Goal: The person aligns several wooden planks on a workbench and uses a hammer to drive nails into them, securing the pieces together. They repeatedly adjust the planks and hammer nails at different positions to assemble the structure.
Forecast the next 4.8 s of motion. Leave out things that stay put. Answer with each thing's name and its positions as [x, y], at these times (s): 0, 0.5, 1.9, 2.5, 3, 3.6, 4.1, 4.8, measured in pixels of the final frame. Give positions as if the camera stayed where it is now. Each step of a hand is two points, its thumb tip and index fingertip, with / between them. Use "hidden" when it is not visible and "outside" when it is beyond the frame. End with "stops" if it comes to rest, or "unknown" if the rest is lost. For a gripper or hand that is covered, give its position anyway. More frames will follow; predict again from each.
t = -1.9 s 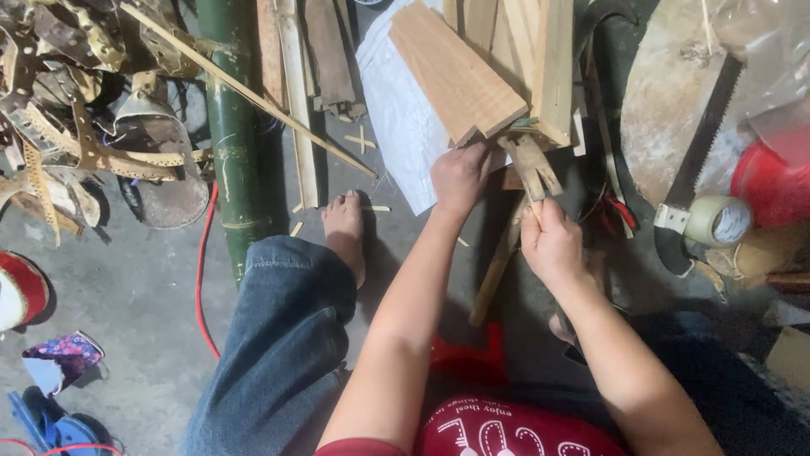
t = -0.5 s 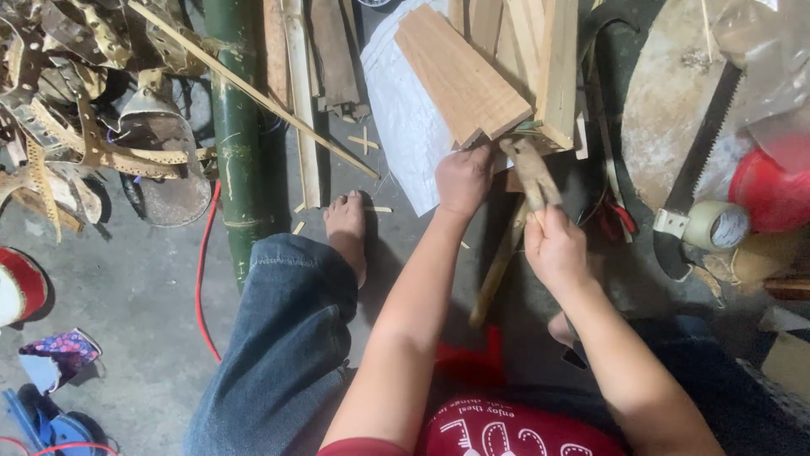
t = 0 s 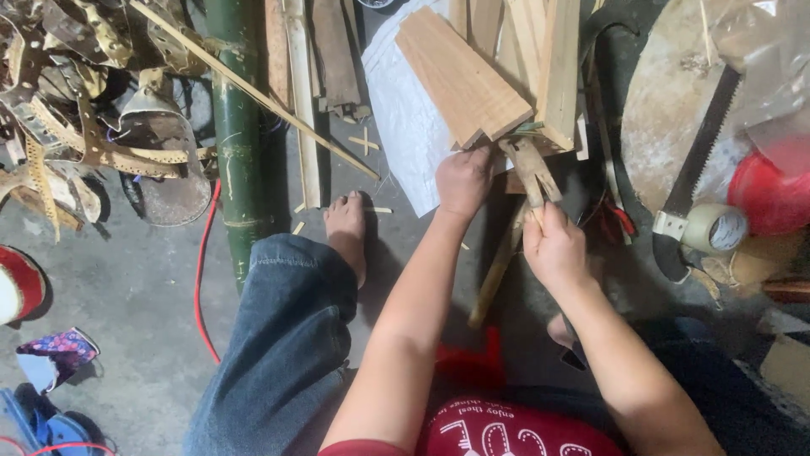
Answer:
claw hammer with black grip: [543, 223] [542, 223] [563, 242] [552, 244] stops
bundle of wooden planks on a bamboo hoop: [491, 68] [492, 68] [497, 73] [497, 73] [497, 73] [497, 73] [510, 60] [500, 50]
left hand: [487, 158]/[484, 160] [487, 157]/[485, 156] [429, 156]/[426, 157] outside outside [288, 218]/[288, 219] [419, 95]/[419, 99] [441, 88]/[443, 93]
right hand: [529, 215]/[541, 211] [530, 215]/[541, 218] [556, 222]/[570, 225] [582, 201]/[584, 199] [586, 175]/[589, 167] [562, 179]/[589, 149] [529, 157]/[568, 136] [519, 139]/[537, 139]

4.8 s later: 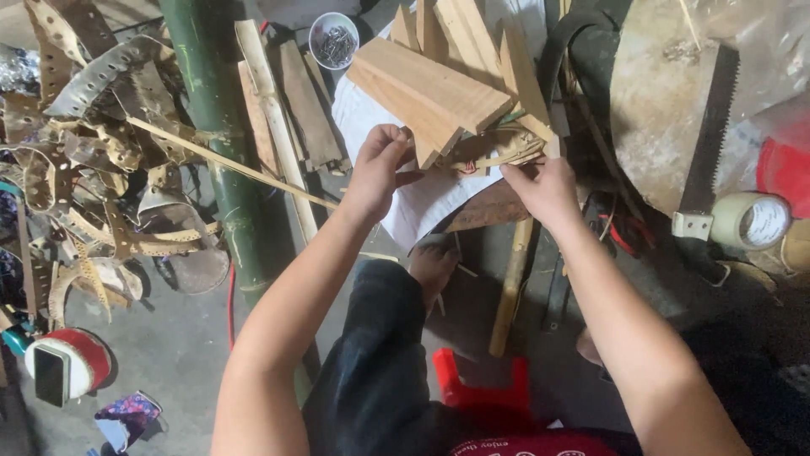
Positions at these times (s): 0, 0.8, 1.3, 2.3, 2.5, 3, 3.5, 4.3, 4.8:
bundle of wooden planks on a bamboo hoop: [456, 89] [458, 79] [459, 112] [465, 131] [467, 127] [464, 129] [464, 147] [460, 121] [466, 118]
white woven sack: [411, 158] [411, 158] [385, 148] [379, 143] [379, 143] [379, 143] [371, 127] [363, 128] [363, 128]
left hand: [402, 140]/[405, 143] [452, 177]/[456, 178] [424, 186]/[428, 181] [439, 208]/[440, 198] [420, 228]/[420, 227] [389, 128]/[401, 131] [386, 146]/[396, 151] [393, 124]/[392, 137] [393, 122]/[396, 133]
right hand: [499, 168]/[520, 162] [519, 169]/[515, 169] [507, 206]/[507, 209] [568, 225]/[577, 220] [581, 161]/[572, 159] [532, 127]/[551, 127] [530, 168]/[529, 152] [522, 113]/[532, 106] [533, 110]/[539, 110]

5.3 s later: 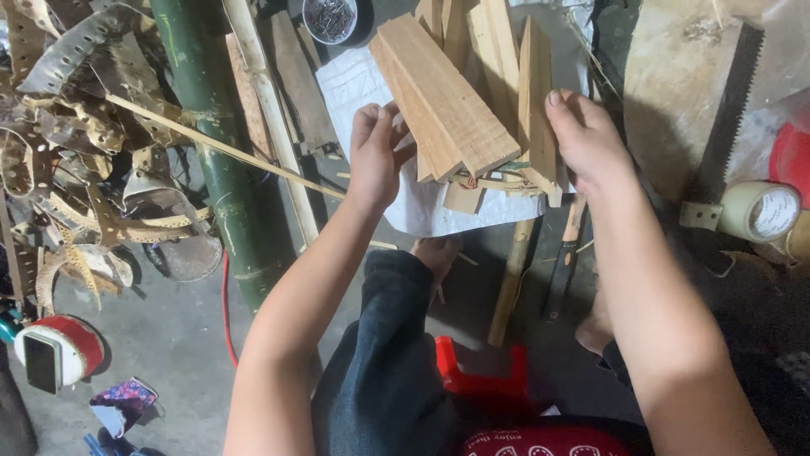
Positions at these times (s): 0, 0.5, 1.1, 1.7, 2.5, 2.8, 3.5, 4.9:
bundle of wooden planks on a bamboo hoop: [471, 99] [468, 97] [468, 97] [468, 97] [457, 90] [465, 88] [477, 90] [486, 86]
left hand: [379, 111]/[387, 113] [434, 215]/[431, 211] [411, 197]/[401, 191] [416, 156]/[403, 113] [412, 82]/[409, 59] [407, 91]/[440, 51] [405, 79]/[422, 60] [425, 77]/[427, 74]
right hand: [552, 90]/[555, 90] [554, 215]/[546, 196] [501, 276]/[500, 272] [523, 287]/[512, 279] [492, 137]/[502, 92] [517, 137]/[518, 96] [543, 109]/[528, 92] [453, 221]/[477, 199]

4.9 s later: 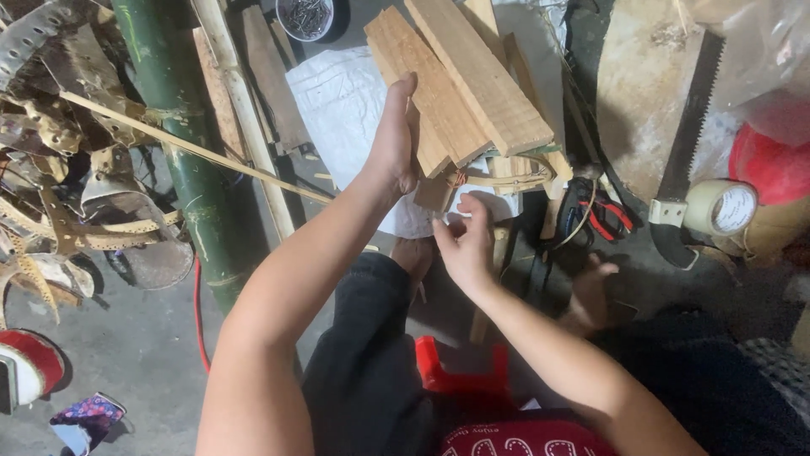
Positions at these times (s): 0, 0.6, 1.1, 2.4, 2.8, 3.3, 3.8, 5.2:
bundle of wooden planks on a bamboo hoop: [471, 89] [459, 91] [458, 87] [462, 81] [467, 81] [463, 80] [472, 84] [450, 96]
left hand: [411, 79]/[411, 76] [393, 88]/[407, 85] [393, 91]/[425, 71] [400, 94]/[389, 110] [405, 83]/[404, 79] [403, 86]/[399, 92] [410, 79]/[405, 93] [371, 82]/[377, 74]
right hand: [437, 223]/[461, 201] [520, 183]/[521, 186] [508, 179]/[515, 176] [429, 192]/[463, 182] [459, 197]/[473, 185] [451, 204]/[492, 178] [451, 210]/[481, 189] [525, 171]/[558, 112]

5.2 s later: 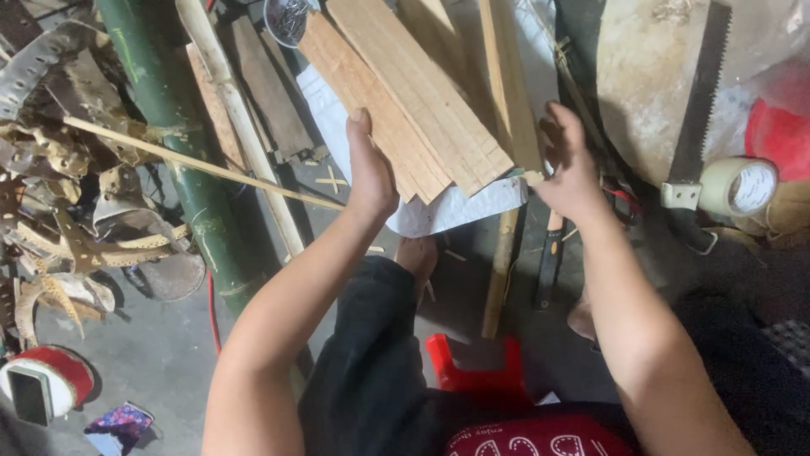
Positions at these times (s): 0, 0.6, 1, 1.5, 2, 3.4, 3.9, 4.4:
bundle of wooden planks on a bamboo hoop: [440, 96] [453, 108] [452, 104] [456, 109] [466, 86] [454, 97] [449, 103] [444, 114]
left hand: [355, 91]/[365, 80] [373, 101]/[384, 91] [376, 103]/[374, 91] [374, 113]/[374, 99] [388, 67]/[375, 43] [388, 113]/[383, 98] [389, 115]/[386, 105] [381, 134]/[380, 131]
right hand: [524, 167]/[553, 105] [531, 105]/[527, 121] [529, 70]/[528, 84] [518, 78]/[514, 89] [508, 64]/[498, 76] [562, 35]/[486, 53] [539, 65]/[484, 91] [539, 77]/[479, 84]

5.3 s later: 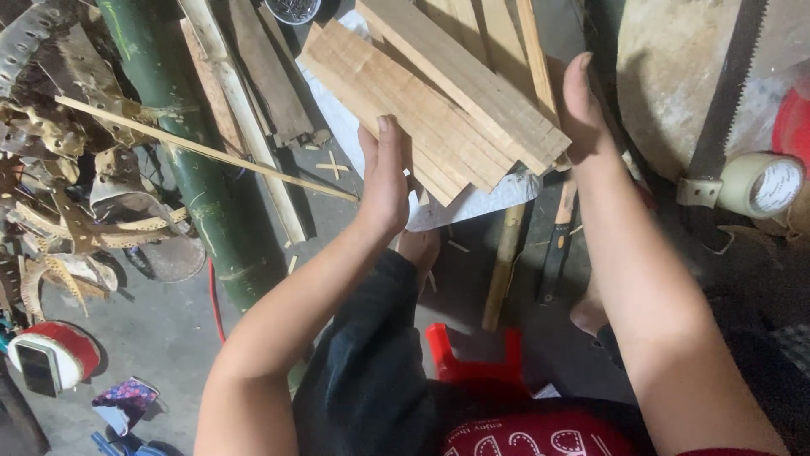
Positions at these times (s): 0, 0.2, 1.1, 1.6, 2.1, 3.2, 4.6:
bundle of wooden planks on a bamboo hoop: [448, 96] [447, 99] [446, 97] [441, 98] [436, 97] stops
left hand: [384, 116]/[390, 109] [383, 123]/[380, 106] [380, 112]/[369, 98] [384, 114]/[370, 100] [371, 122]/[362, 108] [363, 119]/[350, 111] [369, 128]/[365, 113]
right hand: [592, 52]/[509, 54] [594, 62]/[573, 66] [458, 199]/[460, 201] [446, 181]/[459, 192] [456, 193]/[467, 191] [522, 229]/[520, 226] [447, 176]/[462, 198]

